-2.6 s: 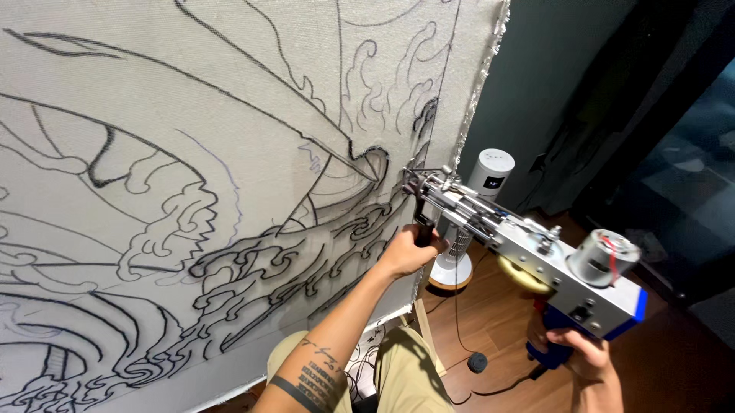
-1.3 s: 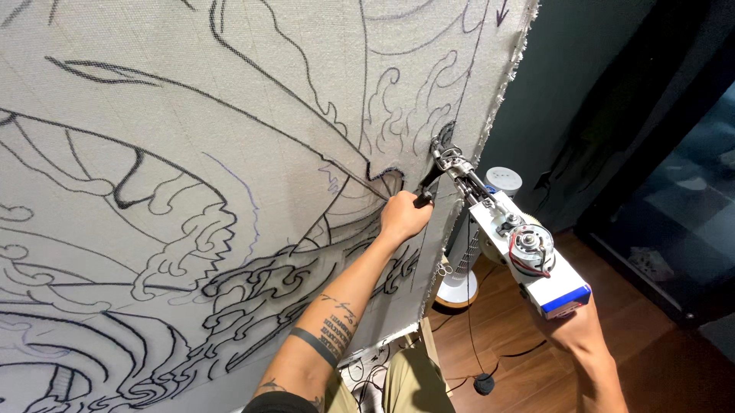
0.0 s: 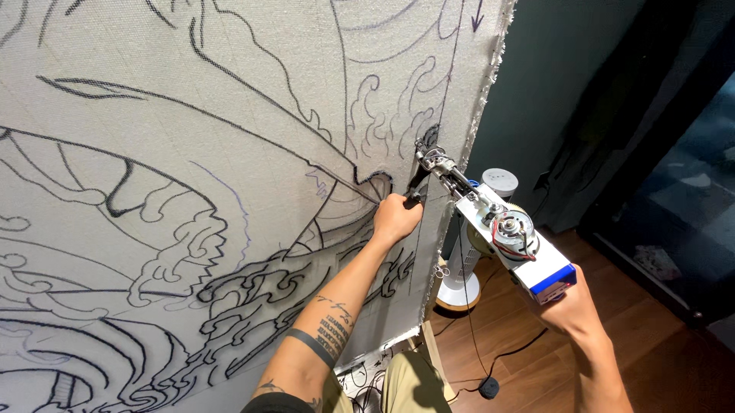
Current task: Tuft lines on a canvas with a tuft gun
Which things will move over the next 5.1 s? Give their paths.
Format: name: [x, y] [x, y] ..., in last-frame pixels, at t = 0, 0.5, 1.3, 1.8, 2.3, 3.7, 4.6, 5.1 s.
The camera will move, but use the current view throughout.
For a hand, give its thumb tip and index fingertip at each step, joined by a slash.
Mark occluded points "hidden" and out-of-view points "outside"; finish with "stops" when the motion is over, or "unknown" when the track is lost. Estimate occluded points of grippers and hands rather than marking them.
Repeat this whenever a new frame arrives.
white and blue tufting gun: [501, 227] [502, 229] [499, 219] [483, 202] [485, 198] [483, 204] [486, 210] [481, 212]
left hand: [417, 207]/[411, 221] [417, 210]/[408, 221] [416, 205]/[408, 217] [406, 196]/[403, 208] [405, 187]/[398, 203] [406, 193]/[400, 205] [403, 190]/[397, 206] [405, 185]/[397, 204]
right hand: [527, 288]/[541, 289] [526, 288]/[547, 296] [530, 274]/[544, 278] [517, 262]/[528, 258] [508, 253]/[521, 253] [499, 257]/[510, 252] [484, 260]/[507, 227] [481, 259]/[507, 224]

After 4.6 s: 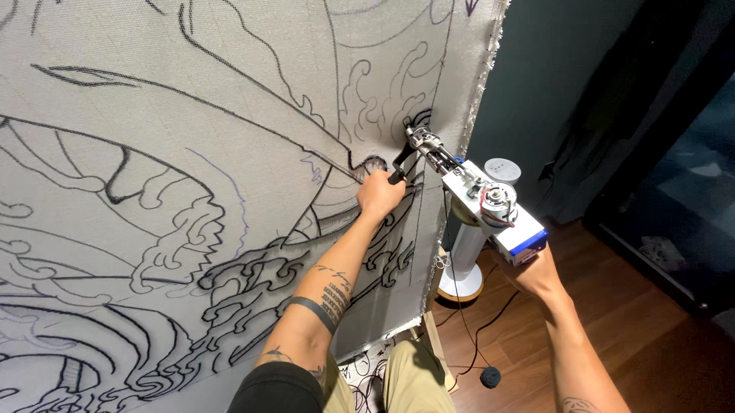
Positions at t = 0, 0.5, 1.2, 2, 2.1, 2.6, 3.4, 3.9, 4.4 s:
white and blue tufting gun: [483, 200] [478, 201] [479, 200] [477, 194] [476, 192] [483, 189] [492, 185] [492, 181] [495, 177]
left hand: [401, 181]/[395, 196] [403, 175]/[394, 194] [396, 177]/[395, 192] [398, 174]/[396, 191] [396, 172]/[396, 190] [397, 172]/[396, 188] [400, 170]/[400, 187] [402, 166]/[401, 184] [401, 163]/[402, 182]
right hand: [481, 249]/[504, 216] [478, 247]/[505, 213] [480, 250]/[504, 217] [484, 248]/[506, 215] [485, 247]/[505, 213] [482, 247]/[498, 219] [490, 240]/[494, 257] [493, 236]/[499, 253] [491, 235]/[495, 247]

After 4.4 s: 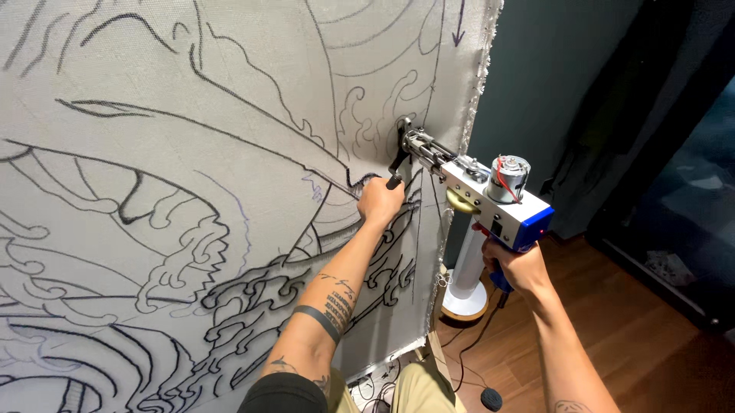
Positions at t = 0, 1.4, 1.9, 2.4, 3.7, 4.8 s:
white and blue tufting gun: [483, 194] [492, 194] [494, 192] [497, 193] [501, 190] [504, 181]
left hand: [395, 182]/[396, 200] [399, 178]/[401, 196] [400, 179]/[403, 190] [402, 178]/[403, 190] [401, 171]/[402, 188] [400, 168]/[400, 180]
right hand: [481, 250]/[485, 261] [476, 249]/[464, 228] [477, 246]/[464, 224] [478, 243]/[462, 223] [478, 240]/[464, 220] [495, 239]/[486, 229]

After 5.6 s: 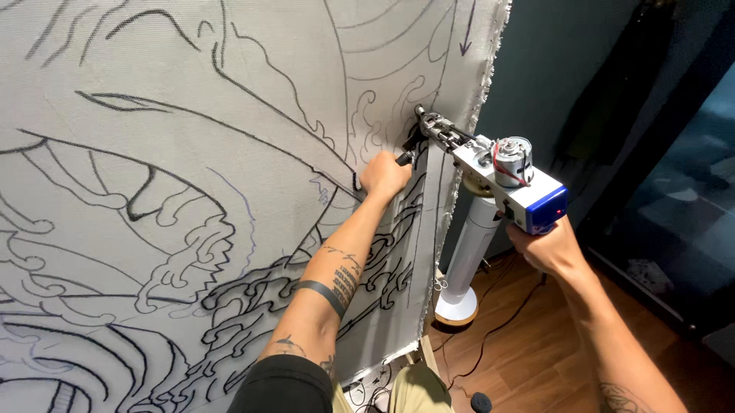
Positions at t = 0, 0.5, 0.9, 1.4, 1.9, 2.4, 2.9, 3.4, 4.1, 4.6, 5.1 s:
white and blue tufting gun: [498, 177] [497, 173] [497, 172] [500, 175] [505, 173] [509, 172] [509, 168] [514, 166] [507, 170] [503, 170] [508, 165]
left hand: [402, 165]/[400, 176] [412, 170]/[407, 178] [412, 166]/[406, 175] [411, 168]/[407, 176] [411, 174]/[411, 178] [420, 176]/[421, 180] [427, 173]/[425, 182] [418, 172]/[416, 177] [415, 170]/[412, 180] [413, 173]/[413, 184] [426, 178]/[424, 181]
right hand: [501, 226]/[508, 220] [546, 214]/[544, 207] [546, 211]/[540, 191] [559, 215]/[533, 173] [569, 204]/[542, 164] [569, 185]/[551, 155] [575, 179]/[557, 146] [580, 195]/[546, 157] [573, 201]/[546, 162] [570, 198]/[546, 157] [576, 180]/[552, 147]

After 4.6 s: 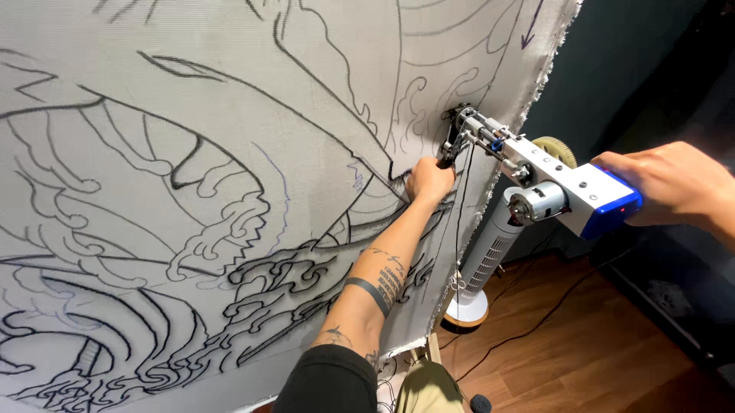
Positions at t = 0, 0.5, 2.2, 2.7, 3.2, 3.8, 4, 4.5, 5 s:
white and blue tufting gun: [547, 174] [552, 170] [563, 175] [572, 215] [563, 254] [561, 258] [554, 256] [542, 269] [540, 270]
left hand: [449, 169]/[447, 180] [461, 176]/[457, 179] [465, 177]/[457, 184] [468, 194]/[466, 202] [477, 217]/[482, 210] [470, 231]/[455, 241] [475, 232]/[458, 234] [472, 232]/[464, 236] [467, 239]/[459, 240]
right hand: [617, 211]/[595, 166] [628, 192]/[605, 155] [614, 163]/[611, 138] [635, 267]/[619, 200] [565, 307]/[572, 284] [549, 325]/[555, 321] [544, 325]/[543, 317] [539, 329]/[538, 333] [538, 329]/[536, 329]

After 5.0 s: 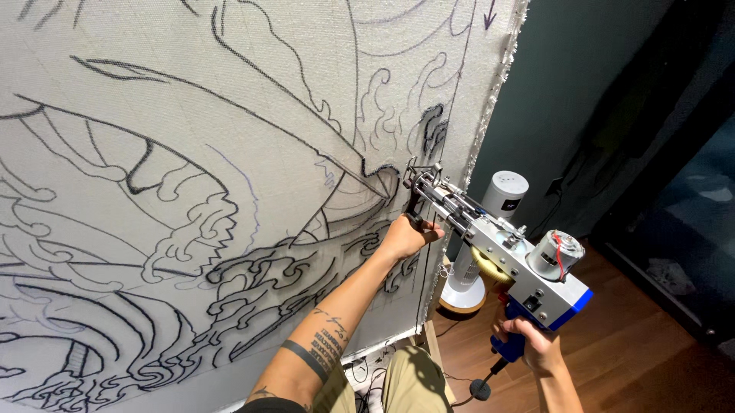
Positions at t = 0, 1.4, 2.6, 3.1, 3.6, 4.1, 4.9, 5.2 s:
white and blue tufting gun: [512, 262] [480, 240] [472, 219] [466, 215] [465, 212] [476, 205] [487, 201] [491, 196]
left hand: [442, 232]/[435, 233] [410, 202]/[396, 219] [405, 187]/[388, 202] [388, 194]/[383, 199] [381, 185]/[378, 195] [381, 186]/[378, 190] [384, 177]/[381, 182] [384, 173]/[380, 180]
right hand: [510, 321]/[508, 321] [493, 297]/[501, 300] [486, 277]/[500, 267] [481, 273]/[494, 279] [480, 269]/[494, 273] [473, 262]/[483, 262] [477, 254]/[477, 265] [475, 260]/[470, 238]

